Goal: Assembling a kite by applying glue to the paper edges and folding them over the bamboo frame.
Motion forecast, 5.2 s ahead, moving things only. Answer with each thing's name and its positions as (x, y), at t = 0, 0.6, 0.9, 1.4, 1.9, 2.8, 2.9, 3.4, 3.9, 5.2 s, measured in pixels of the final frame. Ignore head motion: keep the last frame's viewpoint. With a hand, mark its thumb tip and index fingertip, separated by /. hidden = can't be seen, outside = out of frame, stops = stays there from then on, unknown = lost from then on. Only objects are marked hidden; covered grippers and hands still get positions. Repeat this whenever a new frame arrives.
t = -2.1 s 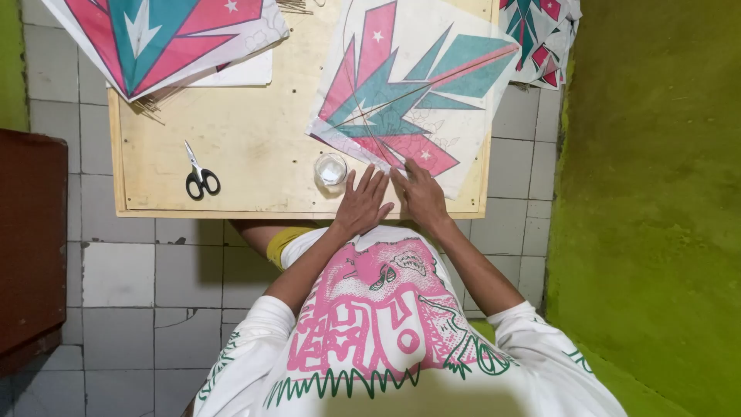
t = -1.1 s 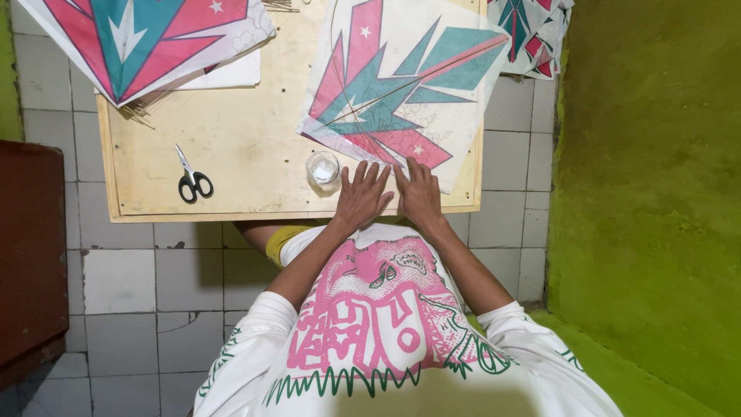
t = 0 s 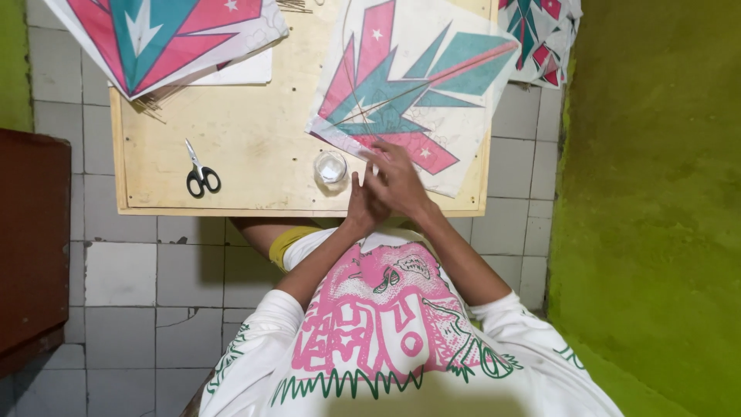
right hand: (368, 173)/(359, 152) (331, 185)/(339, 176) (339, 185)/(344, 175) (365, 180)/(372, 154) (414, 201)/(408, 169) (410, 197)/(406, 171) (407, 197)/(402, 171) (420, 196)/(411, 175) (419, 202)/(410, 176) (417, 189)/(407, 164)

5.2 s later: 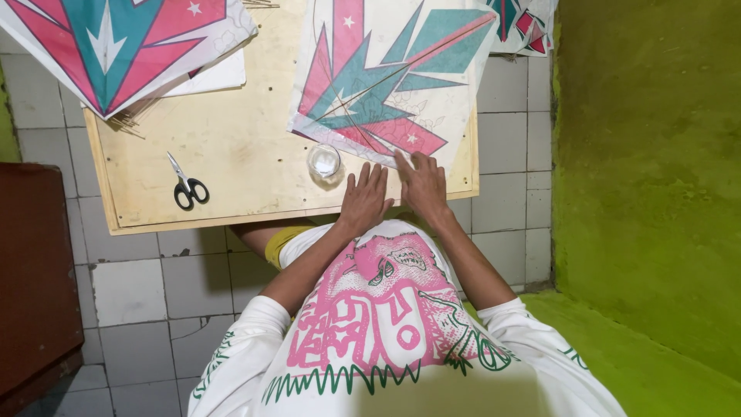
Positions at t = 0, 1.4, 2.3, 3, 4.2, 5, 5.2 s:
left hand: (393, 201)/(385, 172) (395, 195)/(386, 164) (398, 188)/(386, 163) (346, 199)/(334, 204) (278, 173)/(281, 174) (287, 136)/(255, 113) (289, 136)/(255, 114)
right hand: (408, 179)/(395, 155) (409, 188)/(397, 164) (416, 189)/(407, 163) (335, 175)/(325, 151) (320, 158)/(294, 125) (325, 160)/(298, 124) (338, 164)/(312, 137)

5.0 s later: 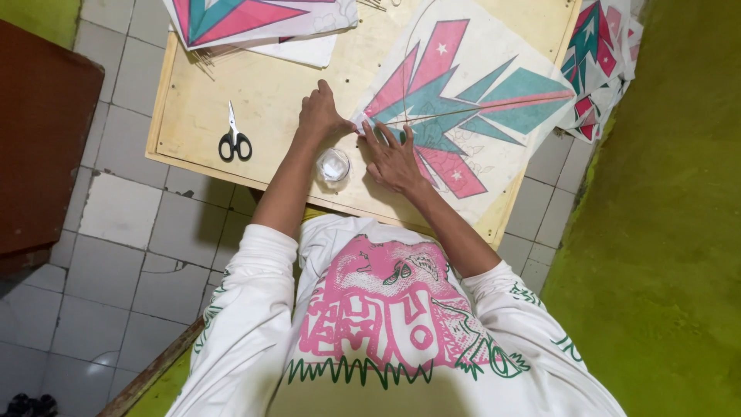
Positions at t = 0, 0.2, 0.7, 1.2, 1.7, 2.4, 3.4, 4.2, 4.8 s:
pink and teal paper kite with bamboo frame: (461, 110) (461, 110) (462, 110) (464, 113) (464, 113) (464, 113) (464, 114) (450, 107) (429, 102)
left hand: (350, 127)/(329, 95) (351, 128)/(328, 96) (360, 128)/(329, 93) (354, 123)/(337, 86) (421, 217)/(426, 192) (435, 230)/(442, 198) (451, 237)/(460, 209) (351, 197)/(324, 161) (335, 179)/(313, 144)
right hand: (373, 162)/(363, 121) (383, 171)/(371, 137) (399, 199)/(397, 168) (416, 218)/(423, 188) (447, 209)/(459, 194) (464, 215)/(467, 208) (474, 224)/(483, 213) (446, 222)/(456, 202) (382, 196)/(386, 177)

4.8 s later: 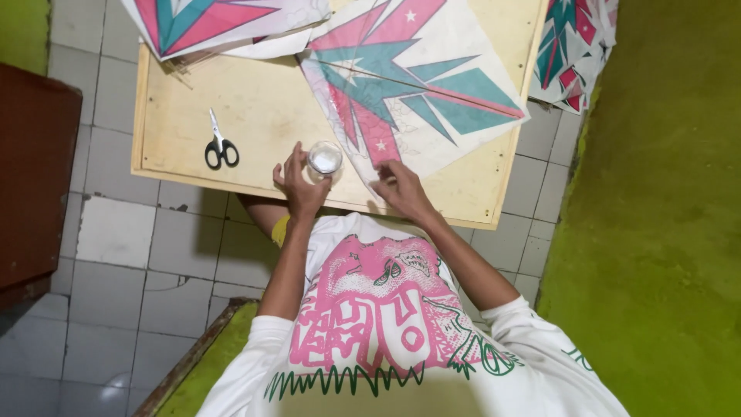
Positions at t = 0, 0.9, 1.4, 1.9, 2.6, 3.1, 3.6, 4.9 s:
left hand: (325, 177)/(299, 144) (326, 176)/(313, 154) (321, 168)/(296, 151) (360, 187)/(354, 167) (371, 189)/(365, 168) (368, 191)/(362, 172) stops
right hand: (374, 188)/(376, 168) (332, 182)/(329, 167) (361, 156)/(364, 136) (377, 166)/(364, 139) (367, 164)/(348, 149) (365, 165)/(347, 148) (358, 164)/(348, 152) (362, 169)/(347, 154)

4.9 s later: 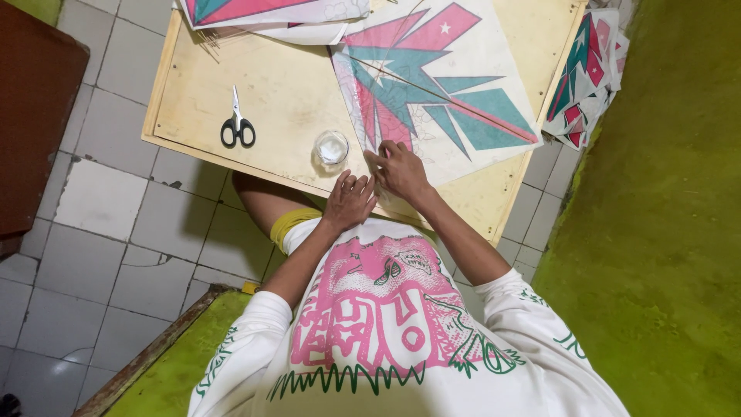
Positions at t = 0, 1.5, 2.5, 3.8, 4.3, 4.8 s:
left hand: (378, 196)/(375, 177) (373, 189)/(371, 169) (373, 189)/(366, 175) (374, 188)/(371, 166) (369, 179)/(371, 165) (362, 175)/(371, 167)
right hand: (378, 170)/(365, 153) (389, 194)/(383, 188) (333, 167)/(334, 150) (392, 203)/(384, 191) (384, 203)/(380, 189) (379, 202)/(381, 179)

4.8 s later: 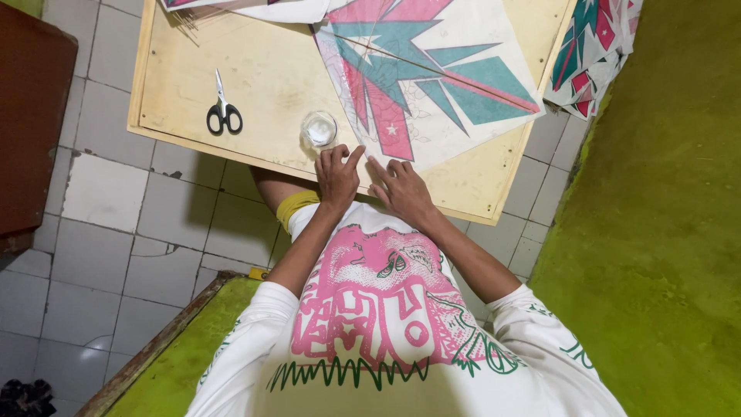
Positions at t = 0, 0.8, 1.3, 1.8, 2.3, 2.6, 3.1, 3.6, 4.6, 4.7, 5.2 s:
left hand: (354, 159)/(363, 149) (348, 159)/(363, 149) (347, 160)/(363, 150) (346, 160)/(363, 149) (352, 170)/(346, 153) (353, 167)/(351, 151) (347, 161)/(363, 148) (347, 158)/(363, 147) (349, 159)/(364, 149) stops
right hand: (372, 186)/(373, 161) (363, 188)/(372, 161) (361, 183)/(374, 153) (357, 160)/(365, 131) (317, 149)/(325, 141) (322, 154)/(326, 131) (377, 175)/(374, 150) (375, 178)/(373, 158) (374, 164)/(371, 145) (374, 162)/(365, 140) (382, 169)/(377, 158)

